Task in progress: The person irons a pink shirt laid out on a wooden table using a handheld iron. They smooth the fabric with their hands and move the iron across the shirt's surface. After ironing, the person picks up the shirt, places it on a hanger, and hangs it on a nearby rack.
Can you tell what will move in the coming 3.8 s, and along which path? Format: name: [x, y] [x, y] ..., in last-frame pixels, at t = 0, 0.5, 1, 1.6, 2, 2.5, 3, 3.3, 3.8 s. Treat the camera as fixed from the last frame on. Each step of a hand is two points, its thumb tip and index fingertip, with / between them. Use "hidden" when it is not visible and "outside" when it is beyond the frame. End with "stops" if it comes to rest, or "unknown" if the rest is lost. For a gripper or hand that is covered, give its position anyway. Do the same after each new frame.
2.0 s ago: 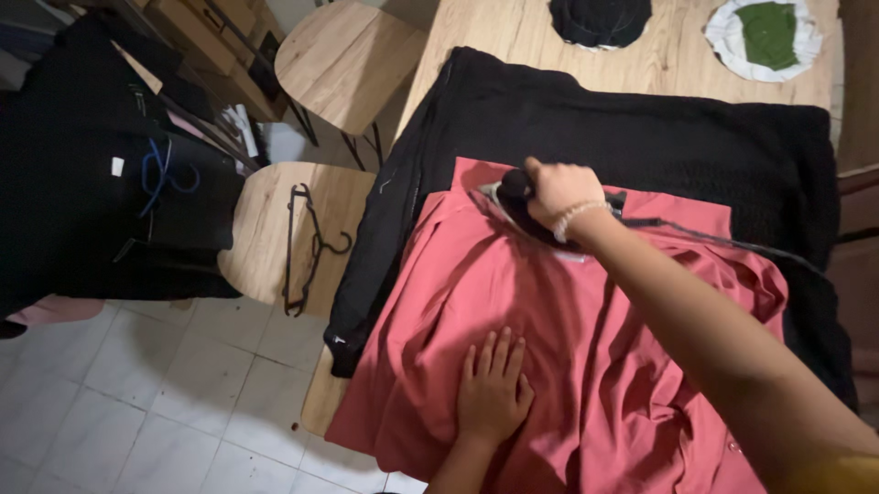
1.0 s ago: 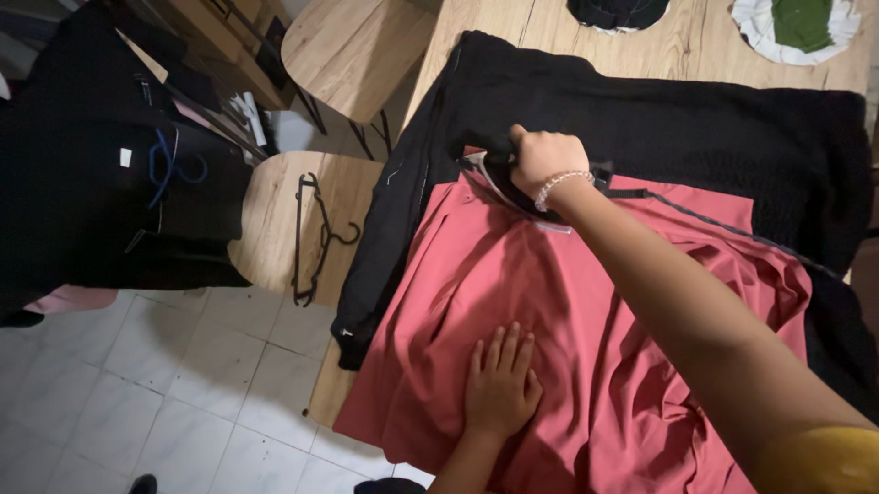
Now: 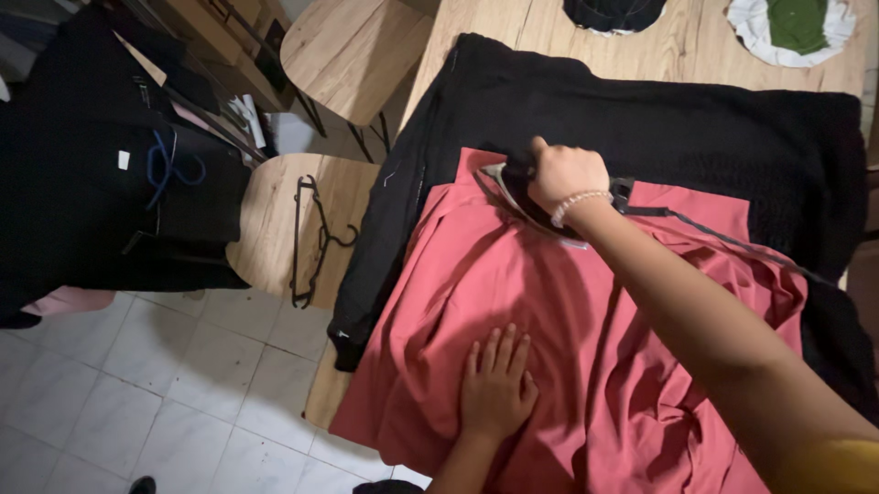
black clothes iron: [549, 196] [537, 187] [669, 237] [616, 200] [604, 195] [611, 254] [574, 392] [571, 428] [516, 368]
left hand: [525, 377]/[522, 335] [527, 372]/[523, 332] [528, 373]/[523, 335] [524, 373]/[521, 333] [523, 375]/[519, 336] [506, 393]/[501, 360] [408, 453]/[383, 440] [407, 436]/[368, 431] [425, 491]/[388, 478]
right hand: [541, 173]/[538, 158] [529, 160]/[530, 149] [662, 213]/[667, 199] [609, 173]/[613, 161] [599, 167]/[604, 154] [589, 232]/[602, 195] [547, 374]/[544, 323] [541, 407]/[529, 364] [494, 337]/[496, 303]

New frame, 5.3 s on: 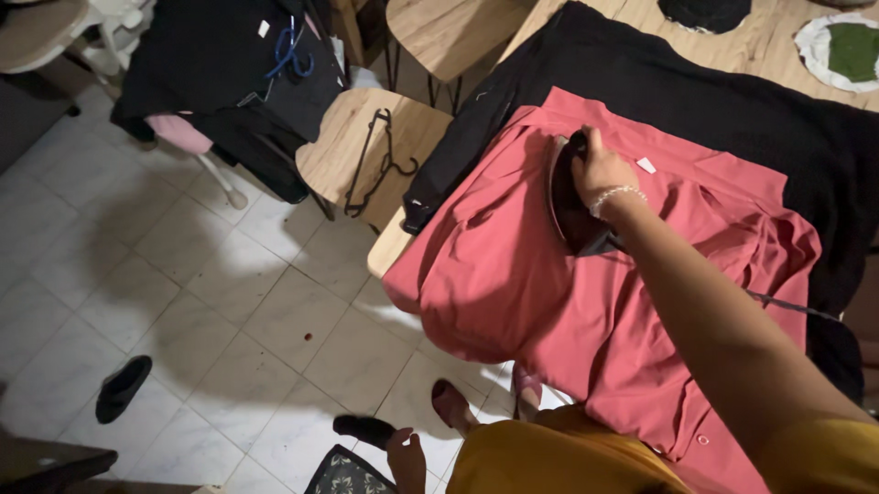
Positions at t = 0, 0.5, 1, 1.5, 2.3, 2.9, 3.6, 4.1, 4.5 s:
black clothes iron: [580, 196] [594, 290] [579, 269] [555, 189] [553, 324] [487, 280] [566, 324] [531, 243] [576, 301]
left hand: [414, 425]/[409, 419] [407, 407]/[405, 402] [416, 420]/[416, 415] [421, 443]/[417, 437] [423, 418]/[421, 412] [420, 463]/[417, 459] [414, 448]/[412, 442] [420, 453]/[420, 450] [428, 455]/[425, 452]
right hand: [574, 160]/[587, 129] [591, 261]/[603, 230] [570, 238]/[585, 206] [543, 162]/[552, 124] [552, 330]/[525, 285] [479, 274]/[454, 230] [560, 317]/[540, 268] [520, 231]/[503, 186] [568, 292]/[556, 243]

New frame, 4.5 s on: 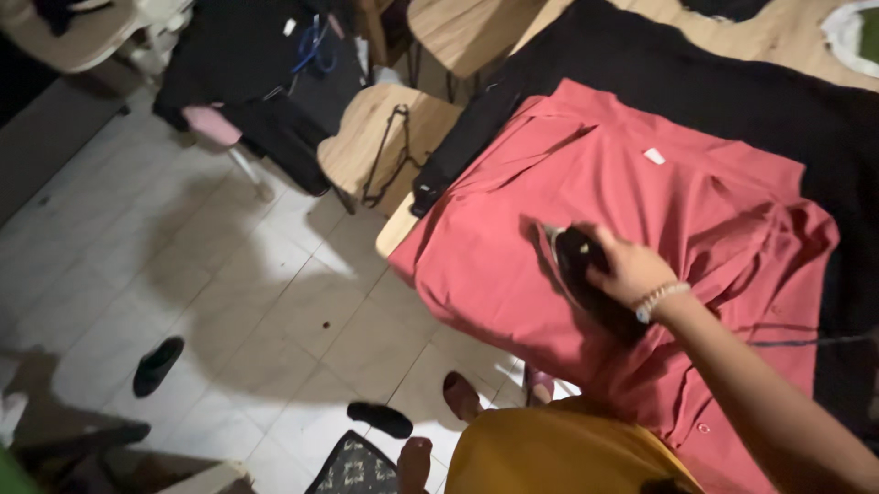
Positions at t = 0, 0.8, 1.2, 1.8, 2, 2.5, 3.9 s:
black clothes iron: [595, 281] [567, 206] [593, 271] [587, 223] [584, 200] [604, 266] [596, 272]
left hand: [433, 429]/[430, 426] [433, 419]/[435, 418] [433, 399]/[433, 398] [435, 402]/[434, 401] [431, 414]/[429, 414] [431, 411]/[428, 412] [439, 386]/[438, 386]
right hand: [587, 272]/[580, 225] [558, 190]/[558, 149] [586, 258]/[589, 212] [583, 204]/[595, 166] [578, 176]/[586, 135] [598, 249]/[607, 206] [596, 261]/[602, 224]

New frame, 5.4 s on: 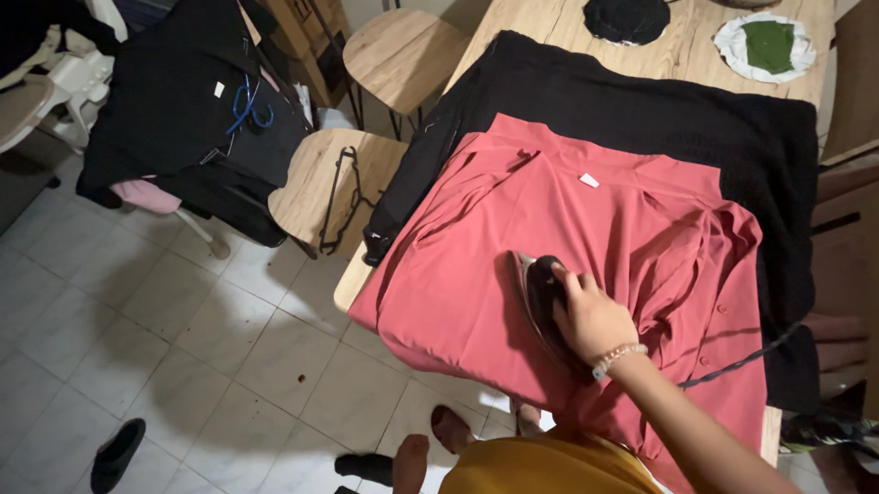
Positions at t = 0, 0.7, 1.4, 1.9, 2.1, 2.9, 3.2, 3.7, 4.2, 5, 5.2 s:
black clothes iron: [556, 313] [532, 233] [546, 263] [528, 232] [548, 270] [519, 221] [524, 226] [569, 307] [534, 246] [568, 309] [555, 271]
left hand: [428, 431]/[428, 429] [432, 444]/[432, 446] [428, 425]/[428, 424] [421, 451]/[423, 450] [422, 442]/[422, 443] [424, 445]/[425, 445] [424, 454]/[426, 454] [421, 427]/[423, 426] [418, 439]/[419, 440] [423, 433]/[423, 433] [424, 433]/[423, 433]
right hand: [554, 305]/[558, 268] [531, 230]/[517, 184] [548, 258]/[525, 213] [535, 223]/[510, 184] [558, 270]/[532, 223] [521, 206]/[495, 175] [529, 221]/[500, 180] [587, 304]/[548, 258] [543, 231]/[509, 195] [582, 302]/[542, 255] [569, 258]/[531, 216]

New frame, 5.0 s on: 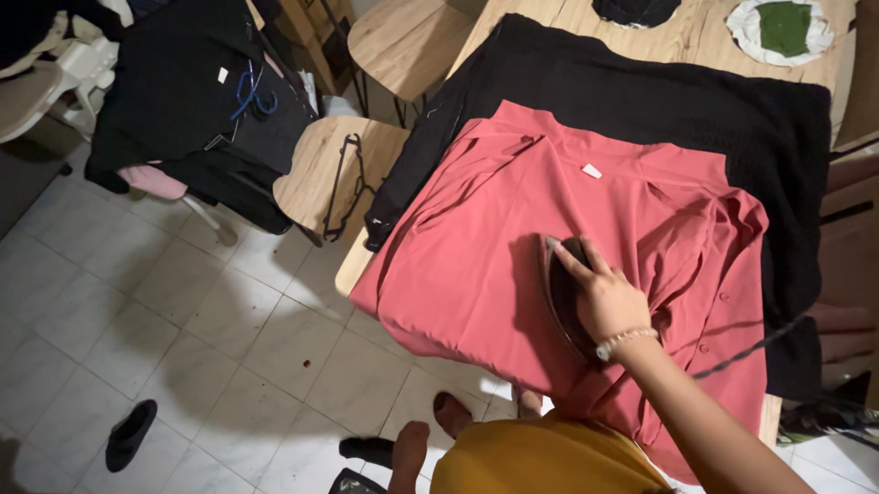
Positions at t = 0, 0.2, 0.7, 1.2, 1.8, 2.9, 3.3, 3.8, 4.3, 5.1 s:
black clothes iron: [577, 299] [565, 261] [572, 236] [595, 276] [604, 209] [598, 180] [608, 253] [601, 203] [589, 135] [596, 254]
left hand: [428, 418]/[429, 417] [429, 418]/[428, 417] [431, 437]/[429, 435] [442, 404]/[440, 403] [441, 411]/[439, 413] [433, 405]/[435, 407] [434, 400]/[432, 399] [447, 308]/[444, 291] [468, 295]/[468, 264] [466, 290]/[461, 260]
right hand: [591, 293]/[552, 245] [579, 249]/[542, 205] [582, 221]/[553, 183] [600, 267]/[585, 215] [610, 190]/[599, 149] [609, 162]/[602, 117] [613, 240]/[602, 190] [605, 191]/[590, 142] [595, 117]/[577, 76] [600, 245]/[591, 190]

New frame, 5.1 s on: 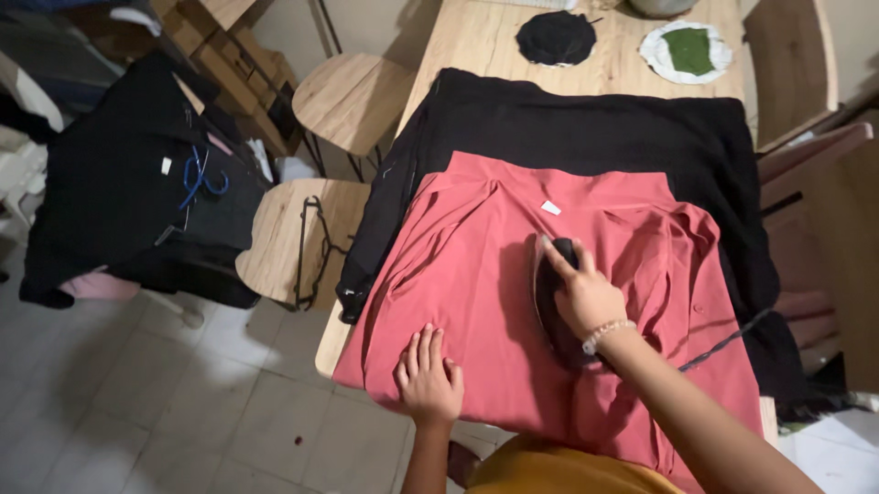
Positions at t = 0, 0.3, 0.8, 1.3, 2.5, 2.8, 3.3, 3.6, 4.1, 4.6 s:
black clothes iron: [564, 302] [559, 286] [554, 216] [553, 192] [589, 222] [596, 196] [582, 288] [582, 302] [569, 225] [572, 306]
left hand: [447, 359]/[436, 330] [446, 354]/[434, 325] [445, 350]/[434, 321] [447, 350]/[437, 320] [458, 345]/[448, 316] [461, 344]/[450, 314] stops
right hand: [566, 292]/[545, 240] [562, 276]/[544, 229] [555, 207]/[547, 159] [555, 177]/[544, 135] [602, 203]/[602, 158] [603, 173]/[614, 128] [585, 279]/[575, 228] [583, 294]/[569, 241] [570, 205]/[583, 160] [572, 300]/[583, 246]

